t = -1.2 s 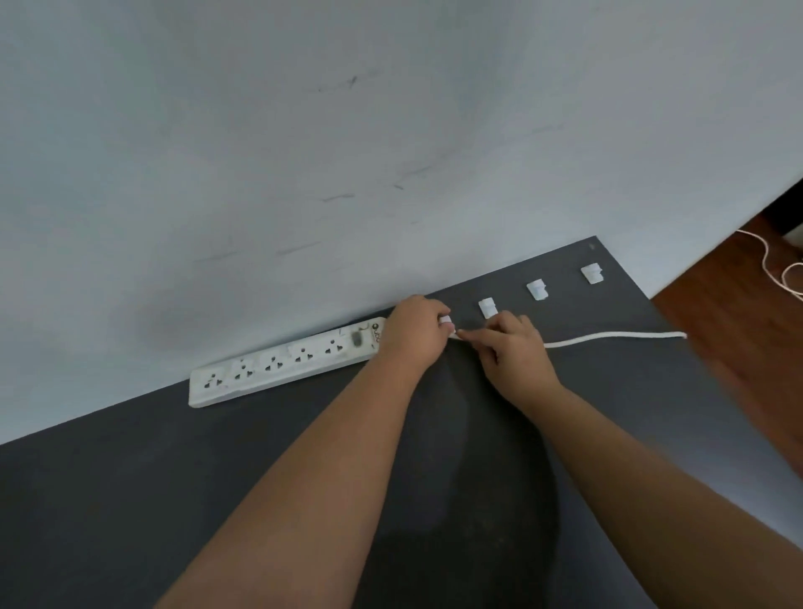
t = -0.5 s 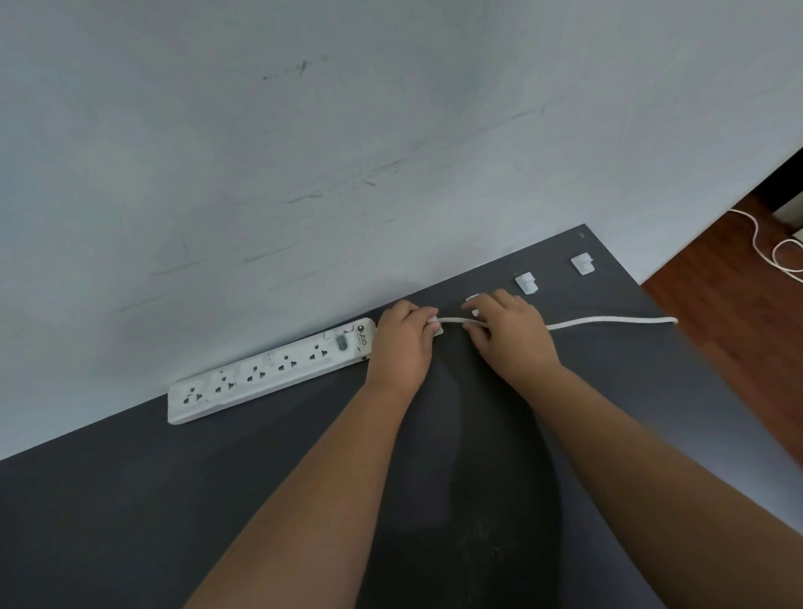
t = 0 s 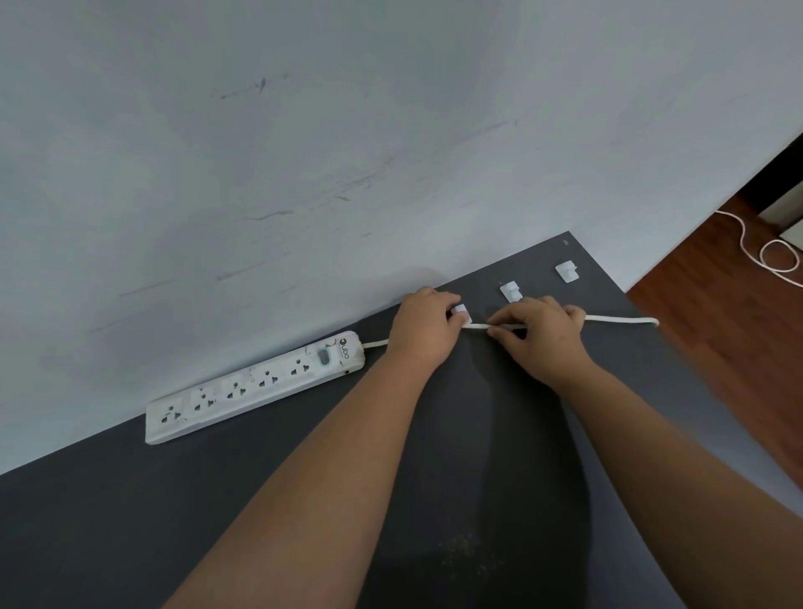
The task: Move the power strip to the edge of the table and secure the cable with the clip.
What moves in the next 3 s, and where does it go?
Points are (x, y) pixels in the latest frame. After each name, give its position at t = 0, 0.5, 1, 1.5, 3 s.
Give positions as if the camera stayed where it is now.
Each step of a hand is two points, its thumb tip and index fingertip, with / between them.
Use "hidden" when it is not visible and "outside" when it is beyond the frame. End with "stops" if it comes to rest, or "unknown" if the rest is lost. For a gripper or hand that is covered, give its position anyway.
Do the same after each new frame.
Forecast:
white power strip cable: (506, 326) (493, 311) (516, 308) (526, 288) (584, 272)
left hand: (462, 308)/(460, 299) (449, 309)/(457, 306) (479, 304)/(473, 285) (507, 278)/(510, 285) (556, 264)/(554, 261)
right hand: (490, 327)/(490, 325) (485, 307)/(483, 305) (555, 306)/(549, 296) (539, 283)/(537, 279) (609, 281)/(601, 274)

